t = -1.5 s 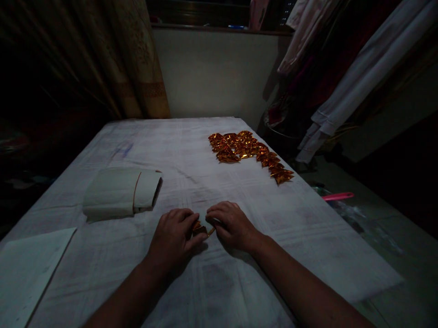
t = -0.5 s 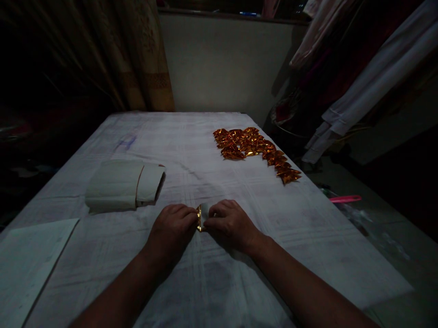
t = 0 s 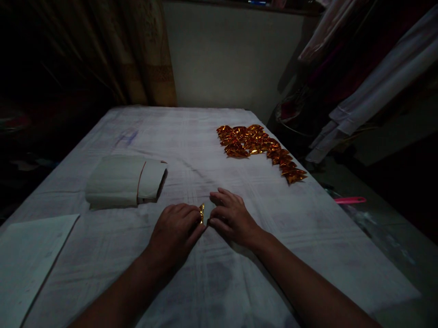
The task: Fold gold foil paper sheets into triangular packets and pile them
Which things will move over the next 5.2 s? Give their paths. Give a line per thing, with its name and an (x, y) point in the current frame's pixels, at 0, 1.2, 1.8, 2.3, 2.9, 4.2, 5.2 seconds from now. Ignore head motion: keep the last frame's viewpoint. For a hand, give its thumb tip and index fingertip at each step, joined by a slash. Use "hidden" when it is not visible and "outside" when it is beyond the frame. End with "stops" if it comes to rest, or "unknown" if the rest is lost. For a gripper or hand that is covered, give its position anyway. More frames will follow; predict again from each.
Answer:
right hand: (210, 221)/(210, 219) (220, 209)/(212, 209) (209, 226)/(207, 224) (208, 219)/(208, 221) (213, 217)/(210, 216) (207, 225)/(206, 228) (204, 216)/(206, 218)

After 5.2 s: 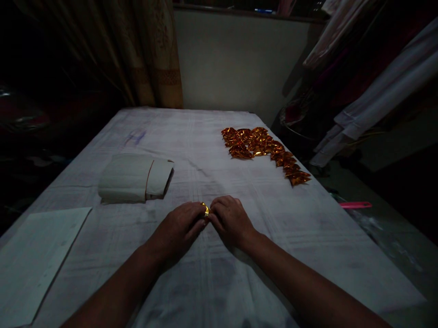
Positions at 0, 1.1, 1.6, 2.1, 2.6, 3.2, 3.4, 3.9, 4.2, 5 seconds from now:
gold foil paper piece: (205, 211) (200, 214) (202, 212) (198, 214) (198, 213) (196, 211) stops
left hand: (205, 221)/(209, 219) (195, 222)/(199, 215) (194, 222)/(200, 219) (194, 224)/(202, 218) (194, 223)/(199, 218) (191, 216)/(194, 216) (191, 212)/(190, 215) (190, 207)/(188, 211) (192, 210)/(196, 208) (188, 226)/(195, 209)
right hand: (208, 214)/(209, 216) (208, 224)/(202, 218) (212, 218)/(209, 215) (206, 225)/(200, 220) (202, 225)/(200, 221) (203, 222)/(199, 219) (206, 214)/(205, 216) (205, 206)/(205, 210) (203, 212)/(198, 207) (202, 218)/(197, 209)

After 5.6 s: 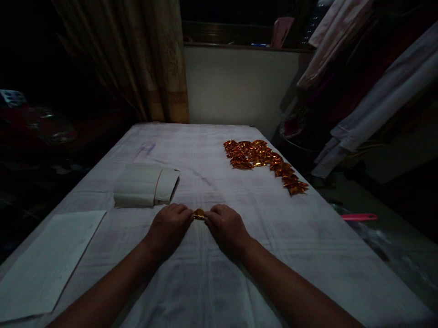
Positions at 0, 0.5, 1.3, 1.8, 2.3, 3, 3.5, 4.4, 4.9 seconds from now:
gold foil paper piece: (198, 215) (204, 210) (203, 212) (203, 211) (203, 210) (202, 209) (203, 210) (204, 208) (204, 203)
left hand: (192, 216)/(189, 219) (197, 208)/(197, 215) (198, 206)/(200, 210) (198, 206)/(197, 216) (198, 205)/(197, 213) (198, 205)/(200, 211) (199, 206)/(201, 212) (196, 204)/(196, 205) (196, 209)/(200, 204)
right hand: (206, 218)/(204, 218) (210, 207)/(207, 213) (209, 208)/(209, 216) (209, 207)/(206, 214) (209, 207)/(207, 214) (208, 209)/(201, 212) (210, 207)/(207, 216) (213, 206)/(210, 212) (212, 208)/(205, 200)

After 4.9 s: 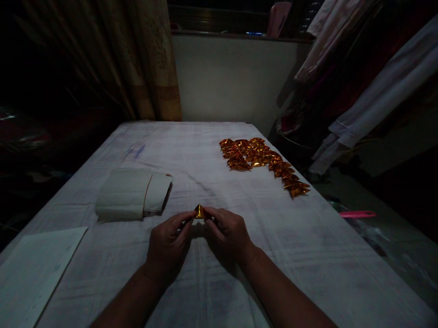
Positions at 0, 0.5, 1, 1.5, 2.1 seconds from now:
gold foil paper piece: (199, 213) (205, 220) (206, 226) (202, 224) (200, 224)
left hand: (190, 221)/(195, 215) (198, 231)/(204, 221) (198, 226)/(201, 227) (195, 222)/(195, 230) (194, 220)/(195, 228)
right hand: (208, 219)/(200, 210) (210, 215)/(205, 217) (211, 215)/(207, 221) (208, 219)/(207, 230) (207, 219)/(206, 229)

